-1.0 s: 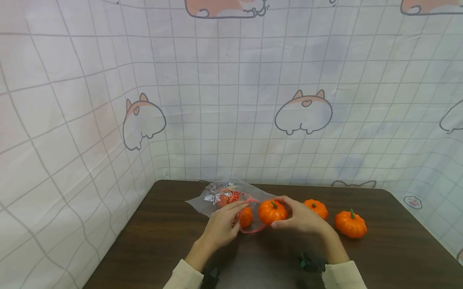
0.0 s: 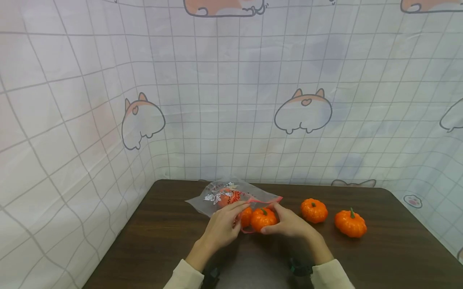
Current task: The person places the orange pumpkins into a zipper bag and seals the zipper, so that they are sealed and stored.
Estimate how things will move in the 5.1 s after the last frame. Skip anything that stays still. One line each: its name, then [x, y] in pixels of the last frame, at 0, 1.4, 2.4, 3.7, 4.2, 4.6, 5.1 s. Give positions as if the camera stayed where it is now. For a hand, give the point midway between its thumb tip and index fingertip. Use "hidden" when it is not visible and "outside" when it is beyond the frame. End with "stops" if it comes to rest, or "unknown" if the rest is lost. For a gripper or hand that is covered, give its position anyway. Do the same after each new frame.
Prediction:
small orange pumpkin: [264, 220] [255, 220] [251, 219] [246, 218] [244, 217] stops
small orange pumpkin: [244, 216] hidden [228, 207] [220, 207] [216, 207] [213, 207] [212, 207]
right hand: [262, 215] [253, 216] [249, 216] [249, 215] [248, 215] [247, 216] [258, 212]

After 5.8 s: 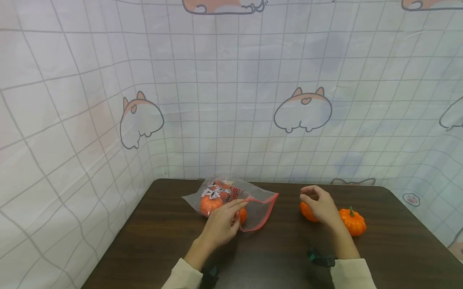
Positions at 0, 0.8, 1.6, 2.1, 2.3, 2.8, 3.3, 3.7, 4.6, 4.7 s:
small orange pumpkin without stem: [311, 210] [311, 210] [306, 210] [305, 211] [305, 211] [304, 210] [301, 205] [298, 201] [289, 202] [287, 203]
right hand: [297, 190] [308, 195] [302, 203] [301, 205] [300, 205] [301, 204] [297, 199] [294, 196] [287, 197] [285, 197]

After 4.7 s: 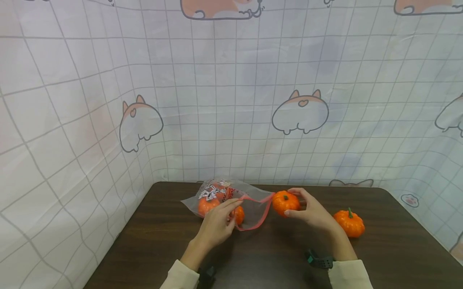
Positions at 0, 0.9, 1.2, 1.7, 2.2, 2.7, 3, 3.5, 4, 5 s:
small orange pumpkin without stem: [286, 204] [275, 207] [272, 210] [265, 217] [258, 220] [260, 214] [260, 211] [260, 213] [258, 214] [252, 207]
right hand: [284, 199] [273, 203] [270, 205] [263, 210] [256, 214] [258, 207] [258, 206] [260, 208] [263, 211] [255, 213]

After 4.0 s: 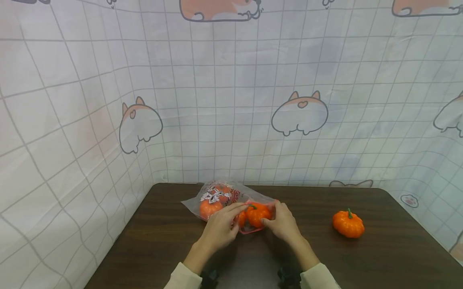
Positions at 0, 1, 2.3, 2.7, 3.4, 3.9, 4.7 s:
small orange pumpkin without stem: [258, 215] [252, 208] stops
right hand: [263, 212] [255, 214] [270, 199] [287, 198] [323, 201] [339, 203] [348, 211]

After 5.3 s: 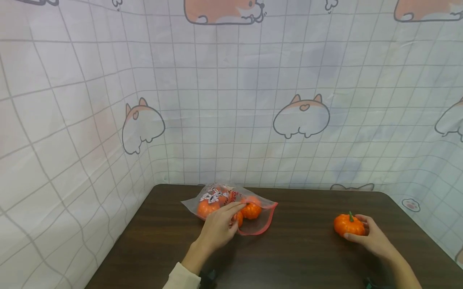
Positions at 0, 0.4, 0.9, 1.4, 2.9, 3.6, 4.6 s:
orange pumpkin with green stem: [349, 226] [348, 226] [349, 226] [348, 224] [315, 199] [298, 202] [282, 217]
right hand: [346, 220] [345, 221] [345, 220] [345, 218] [313, 194] [294, 197] [279, 213]

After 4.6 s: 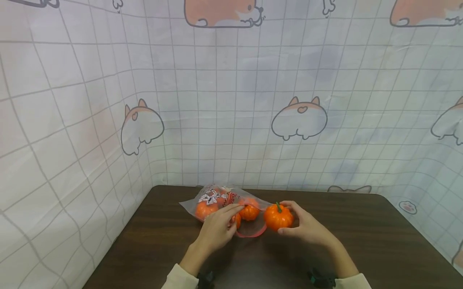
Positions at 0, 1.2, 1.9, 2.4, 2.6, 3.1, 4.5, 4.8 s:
orange pumpkin with green stem: [279, 218] [268, 228] [267, 229] [267, 227] [266, 227] [263, 226] [257, 221] [256, 221]
right hand: [276, 214] [266, 222] [265, 224] [265, 221] [266, 221] [269, 226] [264, 226] [263, 227]

